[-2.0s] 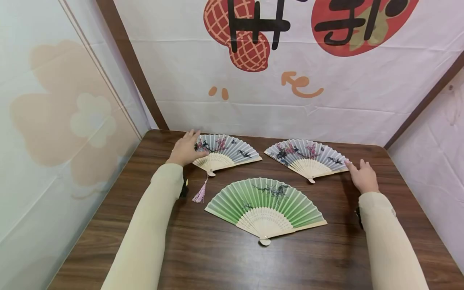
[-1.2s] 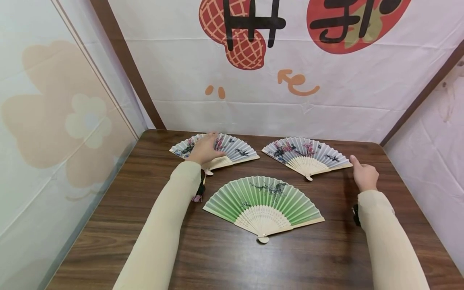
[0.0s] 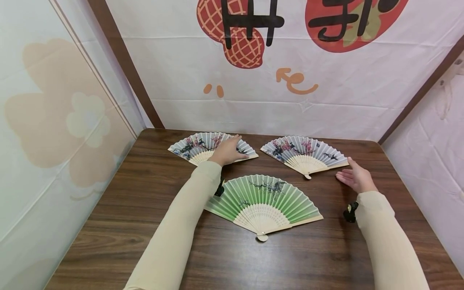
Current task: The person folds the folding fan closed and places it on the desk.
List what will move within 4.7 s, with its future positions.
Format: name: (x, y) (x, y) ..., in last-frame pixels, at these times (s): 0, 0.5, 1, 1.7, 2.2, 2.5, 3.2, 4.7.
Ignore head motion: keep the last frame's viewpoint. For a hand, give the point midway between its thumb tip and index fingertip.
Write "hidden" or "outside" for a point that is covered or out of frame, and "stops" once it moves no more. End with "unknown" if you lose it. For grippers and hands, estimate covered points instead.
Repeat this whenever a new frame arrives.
left hand: (236, 146) (244, 148) (249, 148) (253, 150) (254, 150) (254, 150) (255, 149) (250, 138)
right hand: (340, 162) (332, 164) (325, 165) (315, 165) (312, 166) (312, 167) stops

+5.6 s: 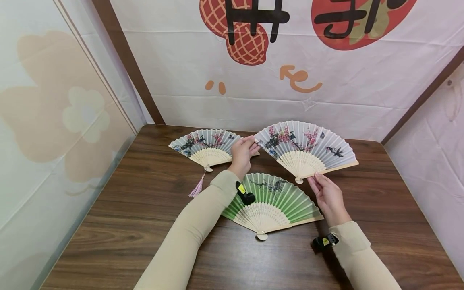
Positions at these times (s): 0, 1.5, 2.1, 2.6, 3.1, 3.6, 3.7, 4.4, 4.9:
grey floral folding fan: (304, 148) (301, 151) (298, 152) (297, 154) (296, 154) (295, 155) stops
right hand: (307, 174) (301, 174) (298, 175) (297, 177) (296, 177) (294, 176) (294, 176) (292, 177) (290, 178)

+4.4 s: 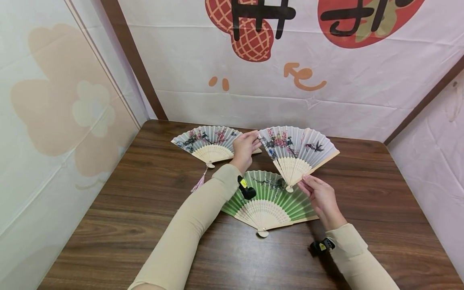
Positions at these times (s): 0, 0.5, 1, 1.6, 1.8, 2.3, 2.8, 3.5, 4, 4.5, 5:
grey floral folding fan: (296, 155) (295, 155) (294, 157) (292, 157) (291, 157) (291, 158) (291, 158) stops
right hand: (294, 176) (292, 176) (291, 178) (289, 178) (289, 178) (288, 178) (288, 179) (287, 180) stops

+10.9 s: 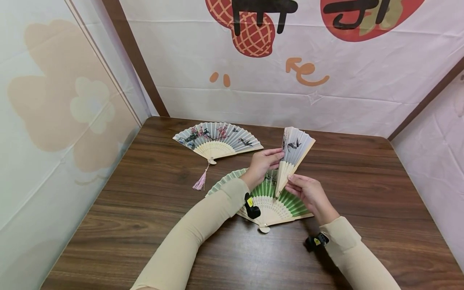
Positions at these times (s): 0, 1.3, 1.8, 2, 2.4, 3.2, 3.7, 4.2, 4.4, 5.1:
grey floral folding fan: (291, 158) (291, 160) (291, 161) (291, 161) (291, 162) (290, 161) (293, 158) (295, 152) (294, 152) (298, 149)
left hand: (274, 152) (277, 156) (278, 157) (278, 158) (279, 160) (280, 159) (279, 160) (278, 161) (278, 162) (284, 158)
right hand: (280, 177) (276, 177) (276, 177) (275, 178) (275, 177) (275, 175) (279, 170) (283, 165) (283, 165) (287, 159)

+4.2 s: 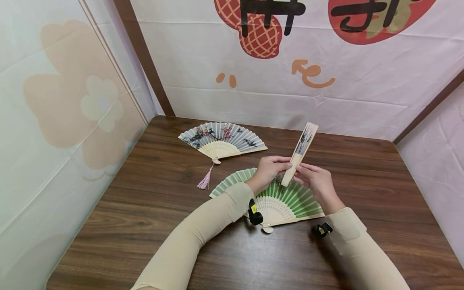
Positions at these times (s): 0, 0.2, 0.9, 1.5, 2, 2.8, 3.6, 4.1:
left hand: (283, 162) (283, 163) (288, 159) (292, 158) (293, 164) (293, 166) (289, 164) (267, 160)
right hand: (287, 166) (288, 165) (292, 160) (296, 161) (298, 162) (298, 163) (300, 162) (302, 169)

